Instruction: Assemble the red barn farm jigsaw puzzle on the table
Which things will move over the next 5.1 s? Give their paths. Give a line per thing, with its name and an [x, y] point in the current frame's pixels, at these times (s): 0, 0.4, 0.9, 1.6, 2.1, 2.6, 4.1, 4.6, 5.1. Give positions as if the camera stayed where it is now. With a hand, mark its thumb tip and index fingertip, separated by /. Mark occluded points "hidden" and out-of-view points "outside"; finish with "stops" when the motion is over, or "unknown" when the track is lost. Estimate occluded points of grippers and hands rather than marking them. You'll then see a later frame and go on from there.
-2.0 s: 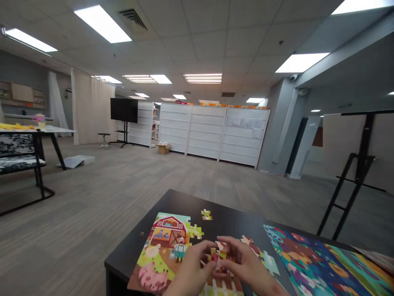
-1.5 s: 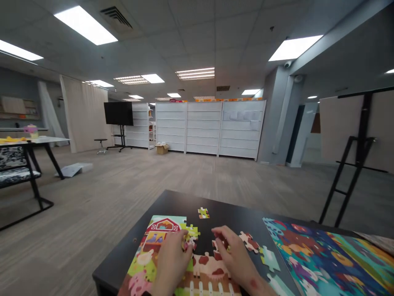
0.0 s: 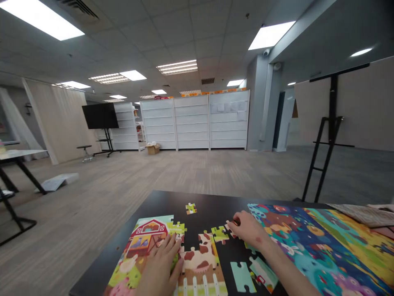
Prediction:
brown cow-spot puzzle piece: [232, 228] [221, 223] [192, 239] [189, 240] [189, 242] [189, 242] [195, 238] stops
green grass puzzle piece: [220, 234] [220, 234] [220, 234] [220, 234] [220, 234] [220, 234] [220, 234] [214, 219] [190, 224]
left hand: [180, 260]/[182, 241] [178, 257]/[183, 242] [182, 264]/[183, 238] [183, 265]/[181, 238] [182, 267]/[181, 236] [182, 266]/[186, 243] [203, 273]/[198, 245] [196, 256]/[200, 243] [195, 259]/[199, 243]
right hand: [232, 220]/[234, 225] [221, 218]/[217, 214] [193, 232]/[189, 228] [194, 225]/[186, 224] [195, 233]/[190, 232] [195, 238]/[193, 240] [233, 245]/[225, 234] [215, 225]/[213, 216] [191, 223]/[189, 219]

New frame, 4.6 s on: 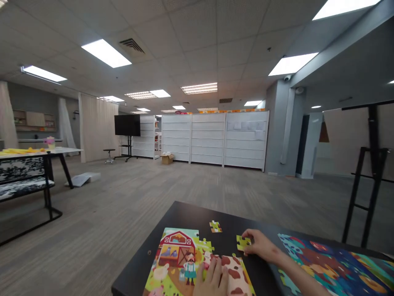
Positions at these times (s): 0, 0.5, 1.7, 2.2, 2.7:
green grass puzzle piece: [243, 243] [219, 242] [218, 248] stops
right hand: [245, 250]/[241, 240] [221, 242]/[217, 237] unknown

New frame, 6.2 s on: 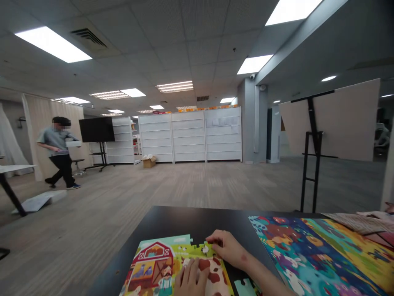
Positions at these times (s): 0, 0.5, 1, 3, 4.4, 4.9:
plain light teal puzzle piece: [245, 289] [245, 289] [245, 289] [245, 289] [198, 236] [192, 235]
right hand: [214, 247]/[205, 243] [213, 247]/[204, 246] [212, 249]/[206, 248] [220, 246]/[208, 247] [202, 232]/[201, 229] [197, 232]/[201, 234]

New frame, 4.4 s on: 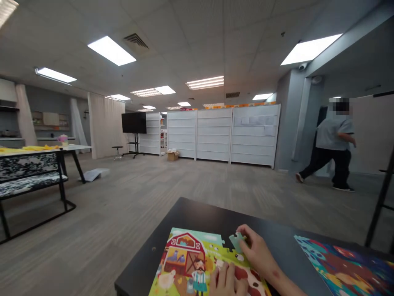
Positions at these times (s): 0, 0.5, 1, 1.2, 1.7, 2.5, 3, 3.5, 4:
red barn farm jigsaw puzzle: [207, 275] [207, 275] [207, 275] [207, 275] [207, 275] [207, 275] [207, 258] [211, 256] [215, 255]
green sheep puzzle piece: [239, 257] [239, 257] [239, 257] [239, 257] [239, 257] hidden hidden hidden outside
plain light teal puzzle piece: [238, 242] [230, 238] [227, 237] [227, 238] [226, 239] [225, 241] hidden hidden hidden
dark blue animal puzzle: [345, 271] [345, 271] [345, 271] [345, 271] [345, 271] [345, 271] [345, 271] [345, 271] outside
right hand: [238, 237]/[235, 234] [232, 235]/[236, 239] [228, 240]/[226, 233] [229, 240]/[227, 232] [229, 242]/[225, 235] [228, 244]/[224, 242] [235, 253]/[231, 243] outside outside

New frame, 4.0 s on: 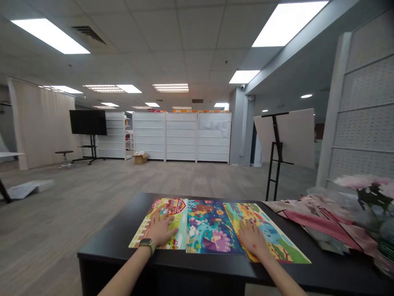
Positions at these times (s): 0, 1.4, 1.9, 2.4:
red barn farm jigsaw puzzle: [163, 224] [159, 248] stops
green sheep puzzle piece: [175, 243] [177, 224] stops
dark blue animal puzzle: [209, 225] [215, 237] stops
left hand: [177, 229]/[174, 219] [184, 198]/[184, 195] [182, 198]/[182, 193] [177, 224]/[182, 209]
right hand: [240, 231]/[242, 222] [227, 200]/[228, 202] unknown

